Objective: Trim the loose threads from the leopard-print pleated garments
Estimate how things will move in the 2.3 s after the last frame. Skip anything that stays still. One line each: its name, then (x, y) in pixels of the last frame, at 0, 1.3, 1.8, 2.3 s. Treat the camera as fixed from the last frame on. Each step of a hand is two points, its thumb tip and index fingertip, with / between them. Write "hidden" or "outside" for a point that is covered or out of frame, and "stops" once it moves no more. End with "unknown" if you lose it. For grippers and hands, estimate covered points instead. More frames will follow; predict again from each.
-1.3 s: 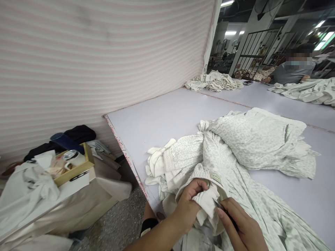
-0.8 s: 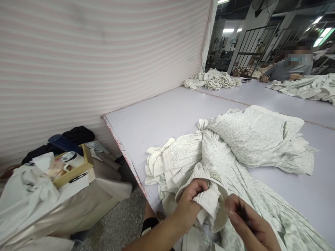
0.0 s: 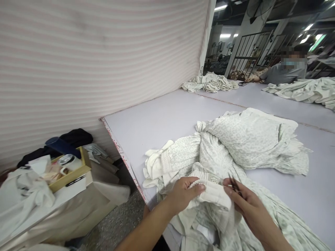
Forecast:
black thread snips: (235, 187) hidden (226, 209) (227, 201)
pale leopard-print garment: (220, 199) (221, 196) (219, 192) (219, 189)
left hand: (208, 182)/(209, 194) (208, 186)/(212, 192) (207, 185)/(213, 193) (211, 189)/(218, 195)

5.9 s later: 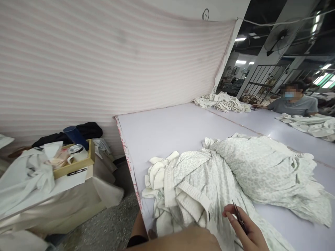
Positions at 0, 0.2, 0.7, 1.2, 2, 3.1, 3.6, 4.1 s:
black thread snips: (239, 218) (231, 218) (226, 231) (227, 227) (226, 230) (255, 214) (230, 222) (231, 219)
pale leopard-print garment: (212, 206) (213, 214) (225, 214) (225, 213) (225, 212) (231, 226) (228, 214) (223, 217)
left hand: outside (199, 208)/(208, 194) (217, 207)/(217, 206) (218, 200)/(212, 197) (224, 206)/(214, 199) (229, 201)/(219, 203) (222, 192)/(216, 198) (223, 192)/(218, 196)
right hand: (229, 214)/(225, 210) (221, 215)/(217, 215) (219, 229)/(218, 234) (220, 225)/(221, 233) (216, 229)/(218, 231) (242, 205)/(244, 210) (225, 220)/(226, 217) (227, 215)/(224, 218)

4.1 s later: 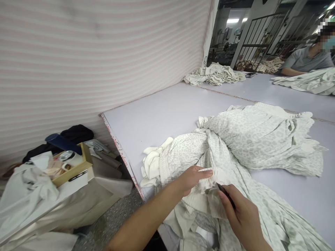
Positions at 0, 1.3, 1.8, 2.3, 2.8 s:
black thread snips: (225, 193) (229, 214) (220, 212) (218, 216) (215, 216)
left hand: (216, 170)/(212, 174) (208, 206)/(209, 192) (209, 194)/(202, 188) (211, 194)/(204, 194) (213, 206)/(205, 197)
right hand: (221, 192)/(219, 193) (216, 208)/(219, 220) (213, 213)/(212, 211) (214, 218)/(210, 217) (212, 222)/(211, 224)

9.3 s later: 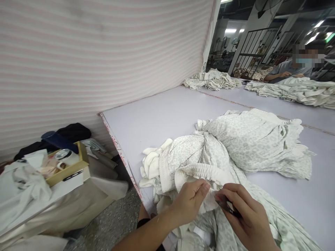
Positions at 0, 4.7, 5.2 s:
black thread snips: (229, 206) hidden (244, 208)
pale leopard-print garment: hidden (212, 188) (220, 193)
left hand: (211, 182)/(203, 198) (196, 178)/(200, 162) (211, 175)/(204, 172)

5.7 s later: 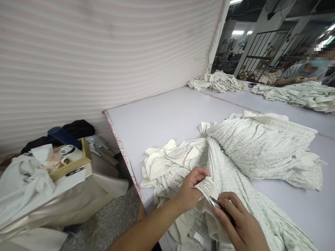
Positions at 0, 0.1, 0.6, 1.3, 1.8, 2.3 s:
black thread snips: (221, 208) (220, 208) (220, 209) (235, 201) (244, 186) (237, 228)
pale leopard-print garment: (223, 192) (222, 191) (222, 191) (219, 203) (225, 206) (219, 198)
left hand: (217, 182)/(209, 179) (218, 184)/(209, 179) (203, 198)/(216, 189) (208, 188)/(209, 178) (211, 208)/(214, 198) (210, 192)/(202, 190)
right hand: (216, 206)/(214, 210) (216, 206)/(214, 211) (215, 207)/(214, 211) (224, 196)/(224, 195) (232, 178)/(231, 179) (222, 216)/(222, 211)

